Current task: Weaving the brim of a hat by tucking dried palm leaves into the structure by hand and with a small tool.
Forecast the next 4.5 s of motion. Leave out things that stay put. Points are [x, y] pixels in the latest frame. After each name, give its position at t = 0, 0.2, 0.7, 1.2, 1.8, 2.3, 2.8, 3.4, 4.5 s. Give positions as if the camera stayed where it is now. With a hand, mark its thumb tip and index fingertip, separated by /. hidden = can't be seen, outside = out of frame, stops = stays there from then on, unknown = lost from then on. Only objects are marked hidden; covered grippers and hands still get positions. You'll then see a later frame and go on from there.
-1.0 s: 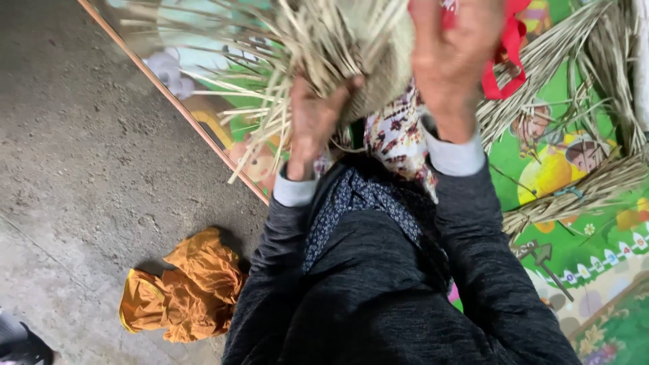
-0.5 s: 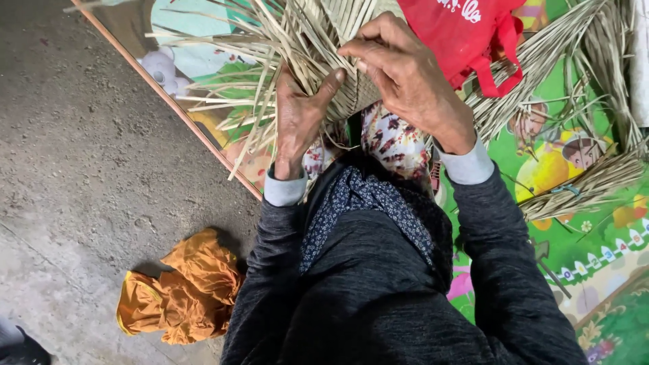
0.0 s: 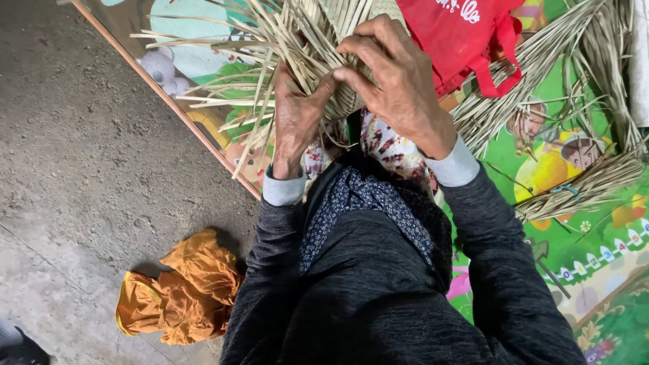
woven palm leaf hat: [340, 41] [337, 44] [338, 66] [349, 77] [355, 75] [349, 75] [349, 73] [343, 71] [334, 70]
small red-handled knife: [436, 168] [436, 168] [436, 168] [436, 168] [434, 163] [432, 160] [430, 152] [342, 99] [331, 95]
left hand: [335, 76]/[307, 56] [339, 80]/[319, 53] [305, 108]/[284, 88] [314, 106]/[294, 85] [325, 98]/[314, 100] [305, 97]/[304, 92] [327, 92]/[314, 74] [311, 87]/[297, 73] [265, 87]/[211, 81]
right hand: [335, 63]/[348, 47] [340, 49]/[348, 55] [407, 60]/[402, 58] [437, 99]/[444, 91] [442, 141]/[421, 125] [435, 172]/[445, 163] [422, 158]/[432, 142] [343, 113]/[341, 108] [348, 102]/[332, 84]

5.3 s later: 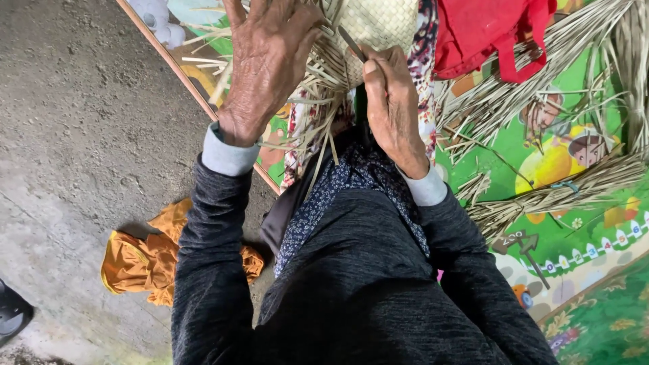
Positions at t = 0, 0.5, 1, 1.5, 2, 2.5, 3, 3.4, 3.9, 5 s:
woven palm leaf hat: [363, 25] [368, 22] [368, 28] [377, 25] [370, 20] [359, 3] [361, 10] [364, 8] [325, 12] [325, 12]
small red-handled knife: [360, 55] [356, 63] [383, 72] [354, 65] [348, 58] [343, 53] [343, 54] [401, 65] [464, 76] [429, 172]
left hand: [316, 24]/[314, 16] [313, 20]/[314, 12] [317, 27]/[316, 23] [319, 36]/[316, 40] [328, 47]/[321, 47] [328, 51]/[323, 46] [322, 37]/[320, 39] [352, 61]/[347, 49] [171, 83]/[152, 79] outside
right hand: [372, 67]/[360, 48] [368, 65]/[363, 55] [392, 59]/[377, 68] [359, 73]/[357, 85] [353, 66]/[355, 78] [351, 63]/[352, 70] [350, 61]/[351, 67] [344, 69]/[343, 73] [464, 86]/[451, 78] [260, 202]/[261, 191]

